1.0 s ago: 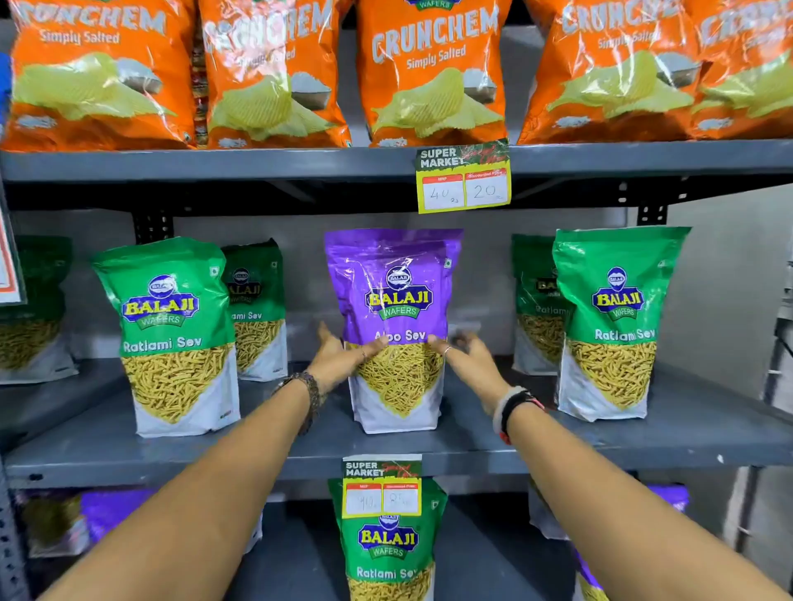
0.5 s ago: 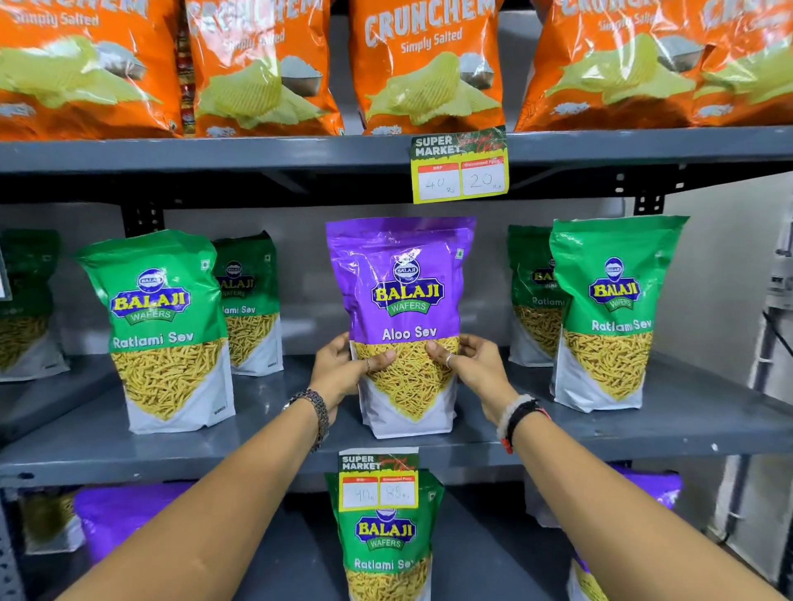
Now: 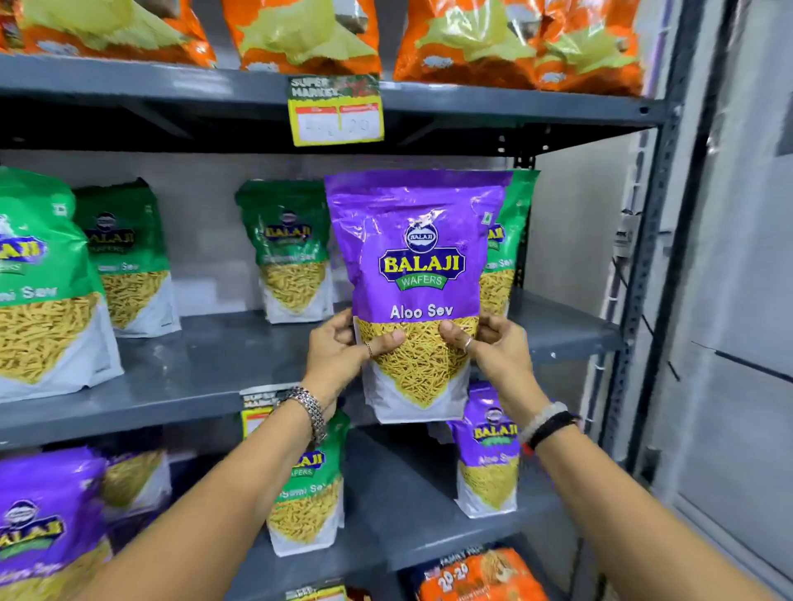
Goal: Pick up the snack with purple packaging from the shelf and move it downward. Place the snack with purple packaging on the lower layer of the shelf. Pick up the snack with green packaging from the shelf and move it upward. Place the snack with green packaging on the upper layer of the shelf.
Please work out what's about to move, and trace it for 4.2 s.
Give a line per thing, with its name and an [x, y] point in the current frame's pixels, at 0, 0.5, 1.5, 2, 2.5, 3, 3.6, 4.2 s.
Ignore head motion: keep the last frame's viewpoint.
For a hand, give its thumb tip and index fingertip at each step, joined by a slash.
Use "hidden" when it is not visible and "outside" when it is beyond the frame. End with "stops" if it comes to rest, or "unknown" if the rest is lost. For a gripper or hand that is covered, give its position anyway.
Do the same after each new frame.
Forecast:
purple Balaji Aloo Sev snack pouch: [418, 295] [444, 453] [400, 464] stops
green Balaji Ratlami Sev snack pouch: [306, 481] [306, 481] [306, 481] [306, 481] [286, 490] [146, 570] [175, 300] [289, 271]
left hand: [403, 340]/[385, 317] [429, 498]/[405, 462] [353, 519]/[345, 508] [288, 526]/[270, 511] [287, 531]/[271, 515] outside [179, 367]/[155, 364] [289, 320]/[264, 306]
right hand: [439, 327]/[451, 325] [464, 488]/[474, 469] [424, 522]/[431, 521] [335, 530]/[341, 513] [302, 525]/[319, 501] outside/[212, 574] [225, 349]/[236, 333] [310, 311]/[317, 301]

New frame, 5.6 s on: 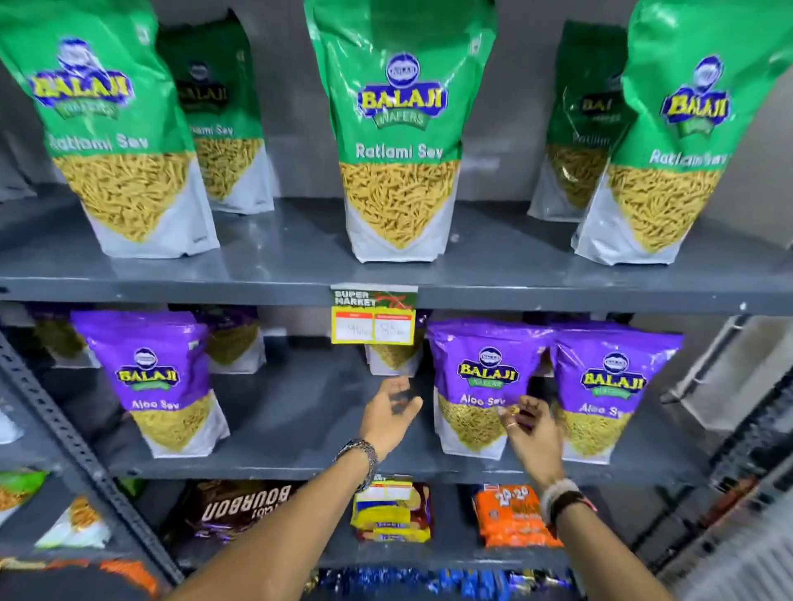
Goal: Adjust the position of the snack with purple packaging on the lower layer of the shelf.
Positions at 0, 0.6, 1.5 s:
purple Balaji Aloo Sev snack pouch: [482, 388] [484, 388] [392, 385]
left hand: [419, 400]/[411, 383] [459, 418]/[443, 408] [363, 417]/[355, 409]
right hand: [499, 411]/[512, 405] [490, 421]/[497, 423] [409, 411]/[412, 413]

